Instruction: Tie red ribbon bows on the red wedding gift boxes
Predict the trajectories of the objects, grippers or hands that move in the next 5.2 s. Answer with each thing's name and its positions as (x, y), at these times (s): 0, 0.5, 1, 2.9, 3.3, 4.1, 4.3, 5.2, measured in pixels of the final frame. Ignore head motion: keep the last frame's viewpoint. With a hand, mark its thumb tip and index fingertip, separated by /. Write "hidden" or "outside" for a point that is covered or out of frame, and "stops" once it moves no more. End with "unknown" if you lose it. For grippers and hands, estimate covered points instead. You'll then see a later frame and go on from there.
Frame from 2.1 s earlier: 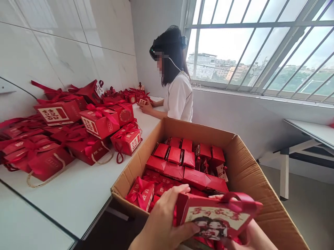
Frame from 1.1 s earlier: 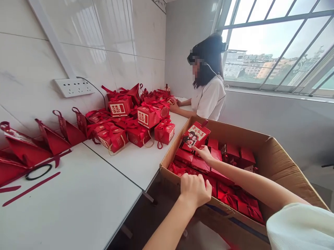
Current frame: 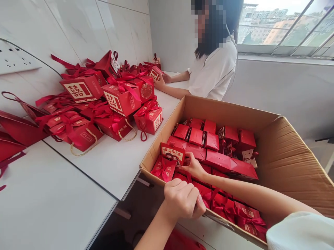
red triangular gift box with couple picture: (173, 156) (201, 130) (191, 116) hidden hidden hidden hidden hidden
right hand: (178, 167)/(184, 156) (197, 142)/(206, 138) (184, 125)/(195, 124) (93, 197)/(107, 192) outside outside outside outside

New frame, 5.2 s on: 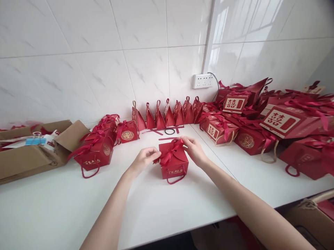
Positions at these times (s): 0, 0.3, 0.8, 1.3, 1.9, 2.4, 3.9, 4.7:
red square gift box with ribbon bow: (173, 160) (174, 165) (174, 170) (179, 171) (172, 154) (177, 161) (176, 161) (176, 158)
left hand: (161, 152)/(157, 158) (160, 145)/(159, 150) (166, 154)/(157, 160) (167, 152)/(169, 148) (153, 144)/(153, 156) (155, 143)/(153, 151) (126, 139)/(124, 144) unknown
right hand: (180, 136)/(177, 141) (187, 131)/(181, 136) (176, 143)/(170, 143) (192, 131)/(185, 134) (192, 127)/(189, 129) (185, 131)/(183, 143) (215, 120)/(221, 133) (228, 122)/(231, 132)

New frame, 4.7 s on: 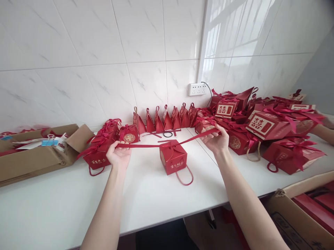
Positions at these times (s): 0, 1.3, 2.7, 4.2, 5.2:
red square gift box with ribbon bow: (173, 157) (178, 182) (172, 178) (191, 176) (185, 182)
right hand: (215, 126)/(219, 134) outside unknown

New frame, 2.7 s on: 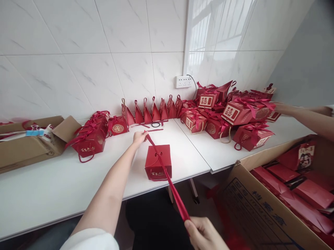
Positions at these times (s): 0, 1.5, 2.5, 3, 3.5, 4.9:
red square gift box with ribbon bow: (159, 162) (166, 152) (164, 160) (162, 163) stops

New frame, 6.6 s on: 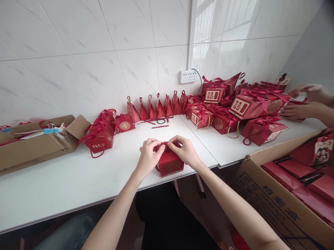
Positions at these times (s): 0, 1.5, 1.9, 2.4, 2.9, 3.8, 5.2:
left hand: (163, 145)/(164, 147) (163, 145)/(163, 146) (158, 151)/(159, 151) (162, 150)/(160, 155) (161, 152)/(160, 157) (161, 150)/(160, 156) (160, 150)/(157, 161)
right hand: (169, 144)/(168, 146) (171, 148)/(169, 151) (176, 149)/(175, 153) (176, 153)/(176, 149) (186, 149)/(176, 150) (177, 150)/(181, 156) (180, 147)/(182, 145)

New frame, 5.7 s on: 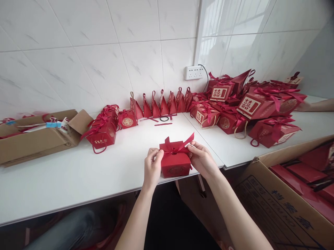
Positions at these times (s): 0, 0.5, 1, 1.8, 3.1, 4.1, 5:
red square gift box with ribbon bow: (175, 160) (177, 165) (178, 165) (178, 165) (176, 164) (174, 160) (189, 164)
left hand: (161, 150)/(159, 160) (167, 153)/(165, 153) (175, 153)/(175, 156) (174, 154)/(178, 152) (161, 153)/(157, 164) (157, 162)/(149, 150) (177, 180)/(183, 181)
right hand: (187, 146)/(191, 146) (193, 146)/(191, 149) (193, 155)/(186, 147) (176, 140)/(181, 146) (189, 150)/(197, 161) (193, 165)/(193, 149) (195, 178)/(206, 147)

